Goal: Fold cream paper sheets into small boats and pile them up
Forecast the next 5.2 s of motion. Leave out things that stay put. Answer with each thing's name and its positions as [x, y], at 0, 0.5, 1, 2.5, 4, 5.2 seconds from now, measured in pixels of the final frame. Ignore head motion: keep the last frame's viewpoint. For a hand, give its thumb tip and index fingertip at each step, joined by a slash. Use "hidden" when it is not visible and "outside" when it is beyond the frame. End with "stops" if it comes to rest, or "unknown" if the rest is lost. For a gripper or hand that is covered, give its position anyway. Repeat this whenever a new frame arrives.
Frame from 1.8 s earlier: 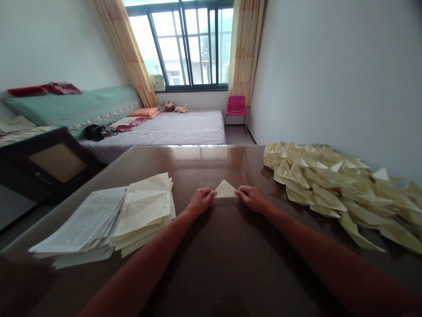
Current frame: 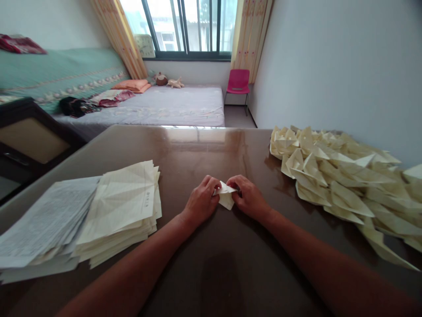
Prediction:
left hand: [215, 195]/[220, 189] [217, 202]/[226, 200] [224, 205]/[225, 205] [225, 205]/[227, 203] [223, 201]/[229, 197] [221, 206]/[229, 203]
right hand: [233, 192]/[228, 187] [238, 197]/[230, 193] [235, 195]/[231, 196] [238, 206]/[233, 201] [234, 192]/[233, 194] [232, 197]/[236, 193]

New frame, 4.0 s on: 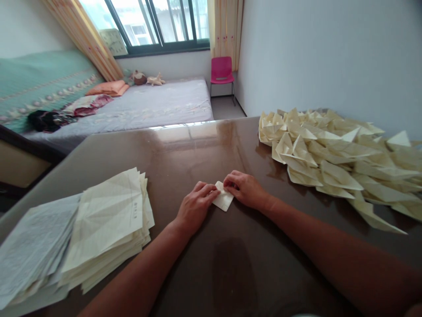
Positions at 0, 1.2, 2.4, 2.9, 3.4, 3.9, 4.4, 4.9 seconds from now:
left hand: [216, 198]/[221, 194] [214, 204]/[222, 200] [215, 197]/[219, 192] [216, 202]/[219, 201] [213, 191]/[215, 183] [216, 202]/[223, 191] [211, 205]/[218, 193] [209, 202]/[214, 195]
right hand: [227, 188]/[226, 189] [225, 193]/[229, 189] [225, 192]/[225, 191] [232, 197]/[230, 198] [229, 189]/[228, 185] [229, 192]/[222, 188] [240, 204]/[234, 202] [231, 197]/[231, 194]

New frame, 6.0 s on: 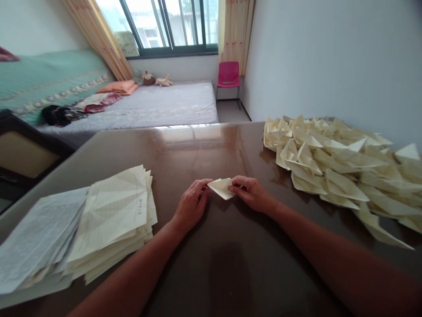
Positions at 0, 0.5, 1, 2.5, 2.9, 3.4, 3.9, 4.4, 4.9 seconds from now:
small folded cream paper: [222, 188] [226, 192] [221, 192] [224, 205] [224, 205] [225, 205] [222, 197] [220, 198] [221, 201]
left hand: [209, 190]/[213, 182] [220, 198]/[222, 184] [218, 195]/[215, 185] [222, 201]/[224, 182] [223, 203]/[226, 182] [223, 204]/[226, 183] [221, 204]/[225, 181] [215, 199]/[218, 189] [214, 201]/[216, 204]
right hand: [230, 189]/[232, 193] [226, 195]/[219, 183] [235, 180]/[231, 177] [223, 206]/[221, 198] [226, 207]/[222, 198] [226, 206]/[222, 199] [227, 200]/[222, 197] [230, 200]/[224, 194] [230, 201]/[224, 202]

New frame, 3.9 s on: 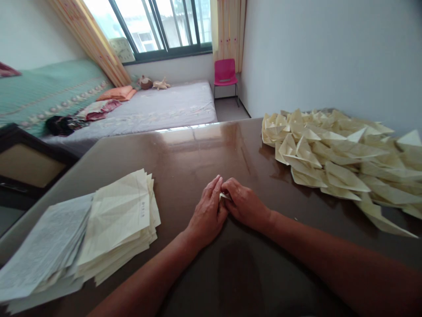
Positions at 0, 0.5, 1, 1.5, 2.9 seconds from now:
left hand: [221, 202]/[224, 180] [216, 198]/[218, 188] [215, 200]/[217, 203] [214, 207]/[217, 208] [218, 205]/[218, 192]
right hand: [227, 198]/[222, 196] [231, 198]/[224, 192] [230, 199]/[224, 201] [233, 206]/[218, 205] [225, 202]/[219, 187]

